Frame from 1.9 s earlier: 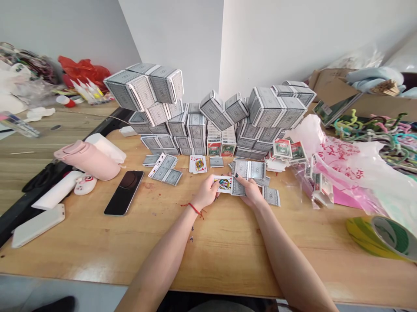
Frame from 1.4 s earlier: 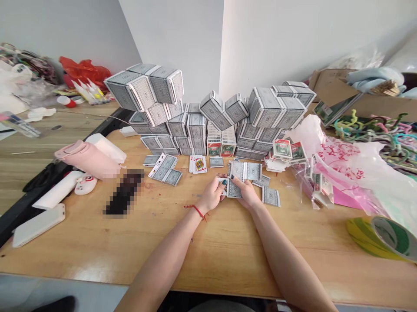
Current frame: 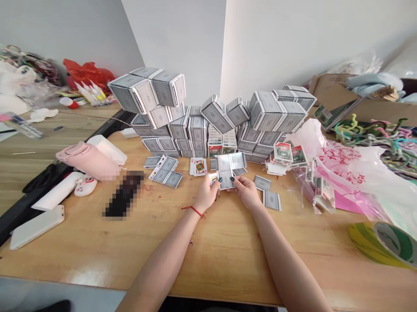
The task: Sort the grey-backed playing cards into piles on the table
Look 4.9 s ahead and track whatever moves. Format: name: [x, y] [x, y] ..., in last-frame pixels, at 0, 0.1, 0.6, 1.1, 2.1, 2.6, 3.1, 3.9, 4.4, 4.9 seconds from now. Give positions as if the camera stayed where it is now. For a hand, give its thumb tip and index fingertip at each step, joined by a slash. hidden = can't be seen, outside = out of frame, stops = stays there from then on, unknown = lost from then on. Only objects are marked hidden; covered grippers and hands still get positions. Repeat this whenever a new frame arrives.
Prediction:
red and yellow face card: [199, 166] [199, 166] [199, 166] [199, 166] [199, 166] [199, 166] [199, 166] [199, 165] [205, 165] [215, 172]
left hand: [221, 181]/[220, 181] [221, 181]/[221, 181] [224, 187]/[230, 182] [223, 183]/[222, 190] [217, 181]/[211, 187] [224, 187]/[222, 185] [220, 181]/[214, 191] [205, 175]/[208, 171] [203, 176]/[209, 169] [218, 188]/[227, 184]
right hand: [234, 180]/[232, 181] [232, 181]/[231, 181] [233, 183]/[232, 185] [229, 184]/[231, 184] [224, 186]/[222, 188] [229, 182]/[227, 183] [226, 184]/[224, 186] [232, 181]/[228, 181] stops

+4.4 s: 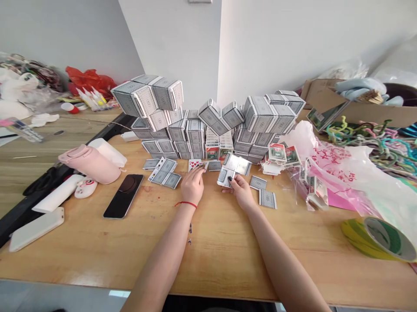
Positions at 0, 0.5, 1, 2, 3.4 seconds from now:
interlocked grey-backed card assembly: [233, 169] [232, 170] [213, 168] stops
red and yellow face card: [203, 166] [212, 173] [222, 180] stops
left hand: [200, 177]/[206, 170] [215, 188]/[223, 184] [204, 175]/[204, 172] [203, 174]/[204, 171] [209, 178]/[209, 174]

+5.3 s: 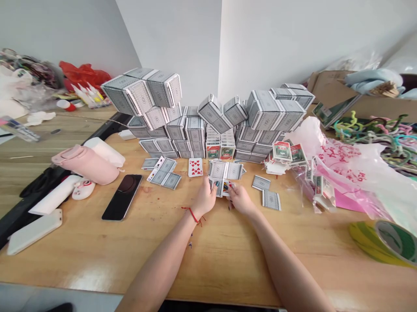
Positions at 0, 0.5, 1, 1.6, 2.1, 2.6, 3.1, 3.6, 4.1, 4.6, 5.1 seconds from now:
interlocked grey-backed card assembly: [224, 175] [224, 175] [220, 172] [222, 172] [221, 171] [213, 166] [221, 172] [223, 176] [221, 177] [219, 175] [190, 161]
left hand: [217, 184]/[216, 180] [217, 185]/[217, 181] [215, 182]/[214, 177] [216, 184]/[214, 180] [219, 185]/[216, 182] [215, 178]/[211, 174] [218, 182]/[218, 178] [222, 185]/[220, 182] [221, 186]/[218, 183] [219, 184]/[217, 182] [188, 170]/[193, 169]
right hand: [226, 186]/[228, 194] [224, 186]/[223, 188] [225, 184]/[227, 192] [224, 185]/[229, 197] [221, 189]/[221, 186] [222, 186]/[216, 181] [222, 186]/[215, 192] [218, 191]/[219, 197] [216, 192]/[213, 196] [214, 192]/[214, 197] [210, 180]/[204, 177]

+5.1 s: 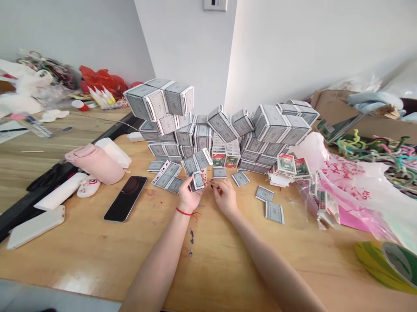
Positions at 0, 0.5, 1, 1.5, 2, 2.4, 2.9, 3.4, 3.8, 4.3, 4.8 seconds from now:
interlocked grey-backed card assembly: [197, 166] [194, 165] [199, 171] [202, 182] [206, 189] [218, 190] [220, 192] [222, 193] [223, 195] [224, 196] [228, 199]
ten of hearts card: [203, 177] [202, 171] [221, 186] [231, 191] [230, 194] [236, 191] [237, 192] [235, 192] [235, 193] [235, 193] [238, 194]
left hand: [194, 176]/[199, 175] [189, 174]/[195, 172] [195, 179]/[205, 172] [193, 175]/[206, 177] [199, 175]/[209, 175] [210, 184]/[212, 175] [212, 185]/[214, 176] [212, 187]/[215, 178] [214, 188]/[216, 179] [215, 189]/[218, 180] [220, 191]/[223, 183]
right hand: [214, 187]/[209, 183] [208, 183]/[201, 179] [230, 187]/[226, 185] [238, 190]/[237, 186] [236, 189]/[233, 190] [242, 186]/[241, 188] stops

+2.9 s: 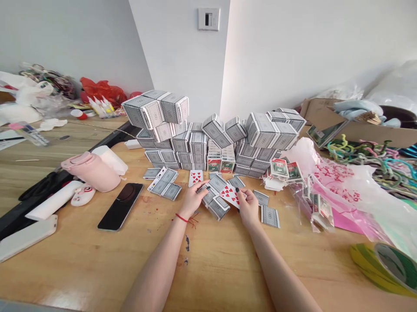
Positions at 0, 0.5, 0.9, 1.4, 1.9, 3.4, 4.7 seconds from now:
interlocked grey-backed card assembly: [216, 197] [217, 199] [219, 200] [220, 201] [224, 204] [201, 202] [199, 211]
ten of hearts card: [231, 196] [229, 196] [229, 197] [229, 197] [231, 198] hidden [223, 206]
folded grey-backed card: hidden hidden hidden hidden hidden [216, 186] [230, 184]
left hand: [208, 191]/[210, 182] [208, 192]/[210, 184] [209, 193]/[212, 185] [211, 194]/[213, 186] [216, 196]/[219, 188] [205, 188]/[206, 179] [207, 193]/[210, 191]
right hand: [238, 191]/[237, 193] [237, 191]/[237, 195] [236, 191]/[236, 195] [236, 192]/[235, 196] [236, 191]/[236, 192] [218, 194]/[216, 190] [232, 191]/[233, 188]

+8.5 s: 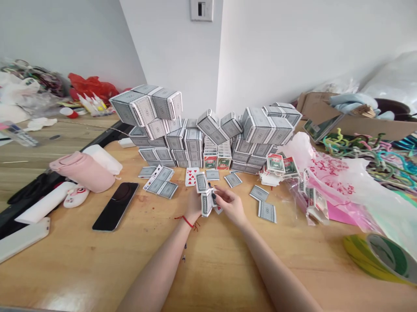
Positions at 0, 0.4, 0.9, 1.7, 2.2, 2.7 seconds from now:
interlocked grey-backed card assembly: hidden [212, 182] [208, 182] [213, 183] [218, 186] [222, 189]
folded grey-backed card: [213, 198] [220, 190] [222, 190] [219, 192] hidden hidden
right hand: [216, 196]/[215, 188] [223, 190]/[222, 184] [225, 189]/[220, 188] [223, 191]/[220, 188] [222, 193]/[219, 206] [223, 198]/[219, 203]

